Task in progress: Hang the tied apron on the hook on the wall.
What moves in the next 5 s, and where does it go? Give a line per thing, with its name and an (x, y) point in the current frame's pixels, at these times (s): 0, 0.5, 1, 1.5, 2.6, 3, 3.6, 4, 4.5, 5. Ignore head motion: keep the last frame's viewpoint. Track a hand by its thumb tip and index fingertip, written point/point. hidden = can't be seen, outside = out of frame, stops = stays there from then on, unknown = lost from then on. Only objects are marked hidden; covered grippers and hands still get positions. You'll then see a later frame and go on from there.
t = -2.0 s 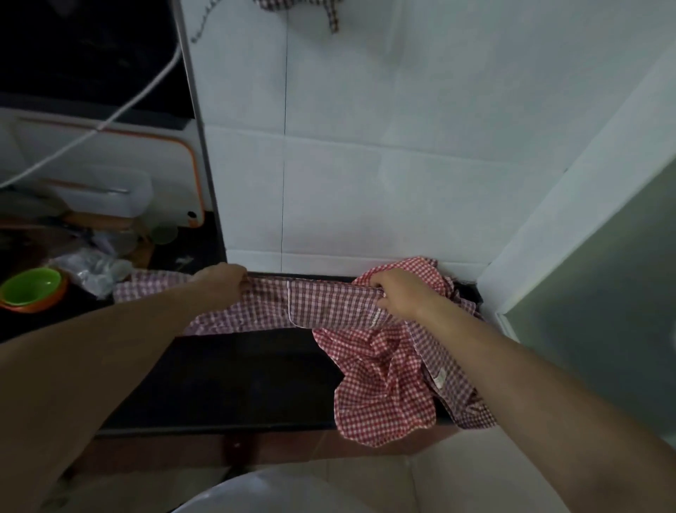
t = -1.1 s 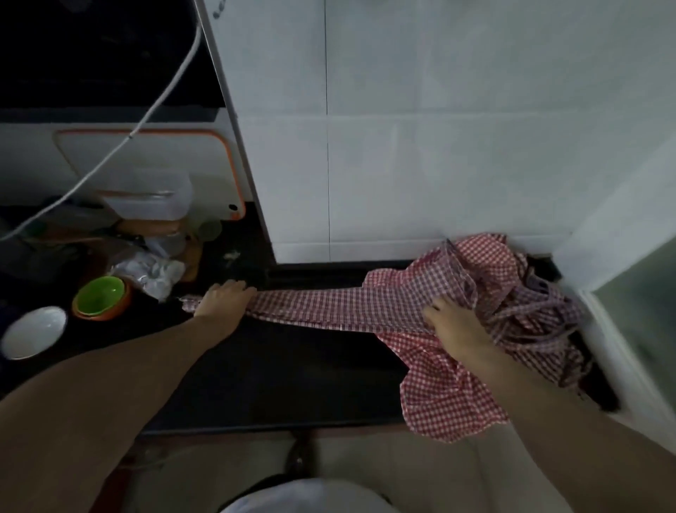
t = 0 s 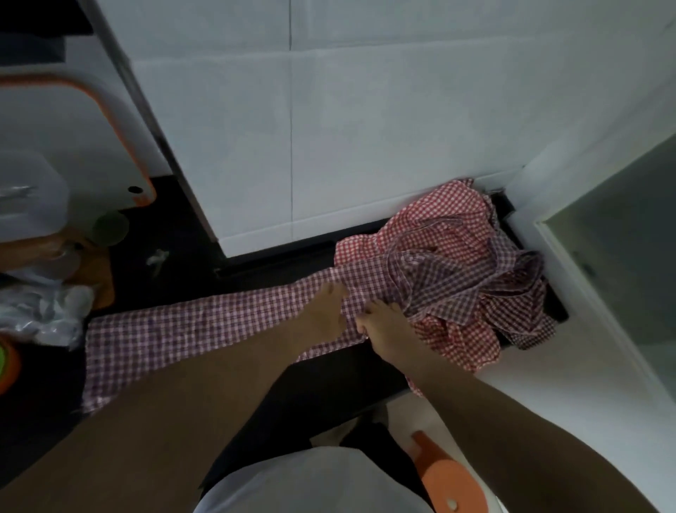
purple checked apron: (301, 299) (308, 295) (314, 290) (326, 286) (330, 289) (311, 298) stops
left hand: (347, 317)/(349, 288) (367, 330)/(354, 287) (370, 339)/(357, 292) (378, 324)/(354, 283) (387, 326)/(344, 288) (370, 341)/(341, 293) stops
right hand: (367, 328)/(359, 322) (412, 315)/(413, 313) (450, 433)/(443, 413) (468, 316)/(475, 332) (522, 245)/(536, 233) (450, 263)/(447, 250) (475, 275)/(466, 233) (471, 257)/(480, 253) (498, 243)/(504, 234) (452, 324)/(463, 324)

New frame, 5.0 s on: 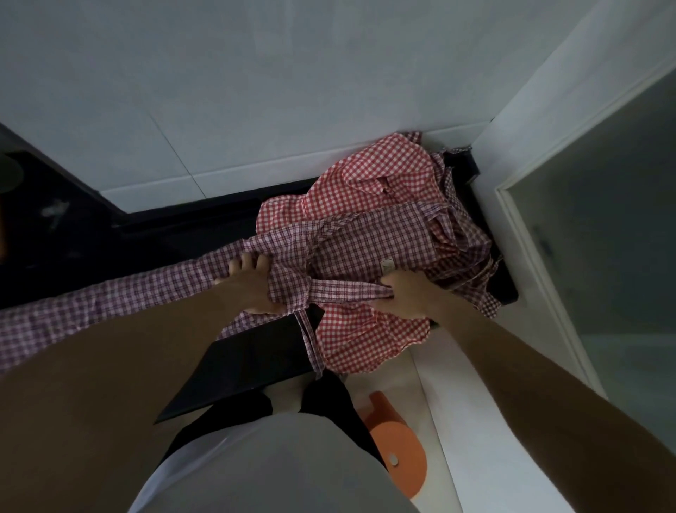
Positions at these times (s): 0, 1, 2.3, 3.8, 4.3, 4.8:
purple checked apron: (217, 267) (253, 279) (228, 303) (234, 284) (209, 297) (213, 297)
left hand: (285, 311)/(265, 255) (256, 318)/(233, 251) (272, 268)/(260, 268) (229, 318)/(218, 316) (154, 292)/(152, 259) (159, 296)/(153, 279)
right hand: (372, 301)/(385, 302) (413, 290)/(414, 269) (415, 270)/(419, 234) (310, 307)/(311, 284) (264, 267)/(264, 241) (273, 275)/(272, 249)

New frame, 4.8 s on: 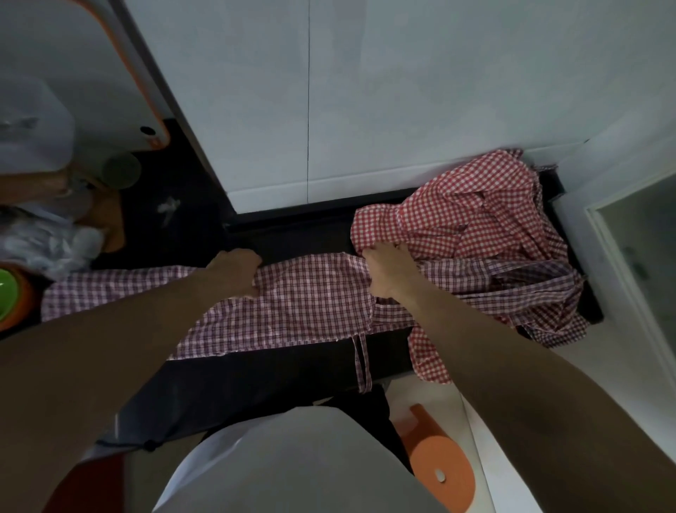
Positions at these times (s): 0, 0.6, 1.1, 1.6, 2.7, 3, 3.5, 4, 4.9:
purple checked apron: (308, 298) (316, 300) (326, 300) (327, 309) (297, 325) (353, 317) (346, 327) (373, 321) (354, 315)
left hand: (260, 294)/(252, 277) (265, 280)/(254, 273) (242, 293)/(249, 290) (269, 344)/(263, 319) (197, 362)/(154, 328) (297, 314)/(296, 308) (330, 344)/(302, 303) (369, 329)/(346, 306) (341, 329)/(317, 304)
right hand: (366, 281)/(364, 255) (380, 279)/(387, 273) (411, 285)/(402, 275) (401, 292)/(399, 276) (302, 329)/(324, 328) (305, 330)/(307, 336) (378, 318)/(380, 304) (397, 332)/(402, 311) (501, 293)/(500, 296)

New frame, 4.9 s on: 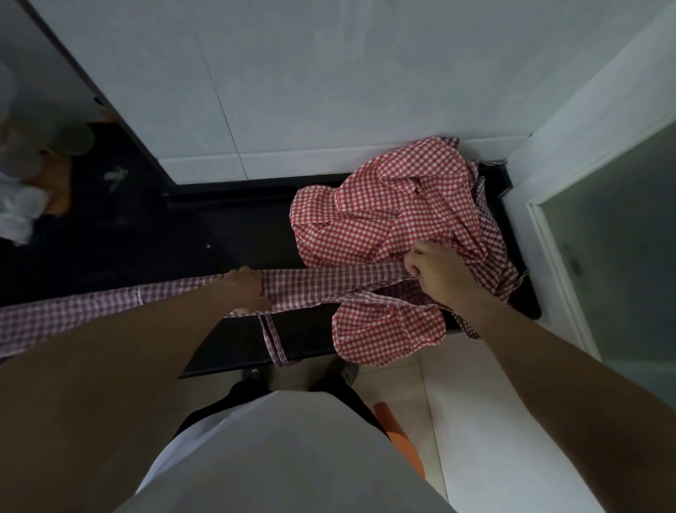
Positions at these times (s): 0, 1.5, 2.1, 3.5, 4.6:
purple checked apron: (280, 289) (274, 278) (287, 276) (298, 274) (303, 272)
left hand: (271, 303)/(254, 280) (352, 300)/(333, 273) (388, 288)/(378, 262) (394, 301)/(406, 268) (389, 308)/(412, 282)
right hand: (426, 277)/(420, 279) (467, 262)/(464, 251) (470, 249)/(475, 239) (420, 254)/(435, 260) (453, 263)/(451, 263)

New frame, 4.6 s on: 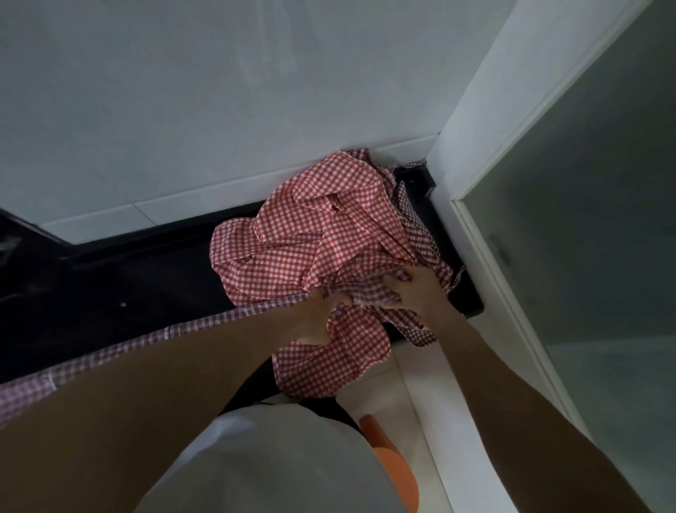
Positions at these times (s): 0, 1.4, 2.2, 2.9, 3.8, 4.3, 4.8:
purple checked apron: (227, 315) (172, 332) (159, 343) (192, 363) (165, 370) (156, 375) (100, 369)
left hand: (326, 334)/(348, 301) (296, 310)/(283, 304) (265, 318)/(262, 326) (242, 339)/(252, 321) (193, 341)/(183, 331) (163, 355)/(151, 360) (173, 350)/(170, 345)
right hand: (382, 275)/(382, 275) (310, 303)/(324, 296) (290, 308)/(299, 304) (265, 334)/(264, 330) (208, 349)/(238, 337) (193, 351)/(224, 348) (202, 350)/(221, 339)

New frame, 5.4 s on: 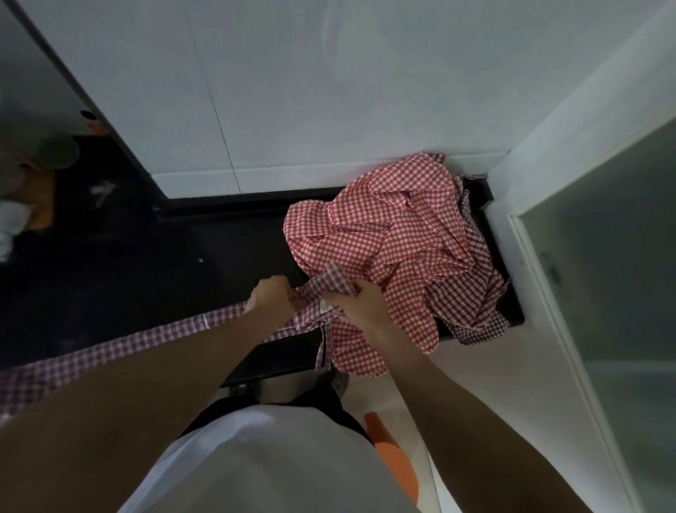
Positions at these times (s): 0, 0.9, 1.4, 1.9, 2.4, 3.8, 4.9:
purple checked apron: (306, 310) (226, 334) (217, 336) (269, 293) (358, 233) (404, 227) (444, 166)
left hand: (306, 299)/(287, 297) (254, 295)/(232, 307) (227, 317)/(236, 305) (287, 273)/(291, 275) (370, 210)/(374, 199) (418, 191)/(426, 211) (419, 202)/(421, 208)
right hand: (322, 292)/(328, 288) (270, 314)/(286, 310) (244, 317)/(259, 327) (303, 254)/(312, 245) (358, 228)/(366, 201) (462, 201)/(442, 159) (465, 166)/(486, 126)

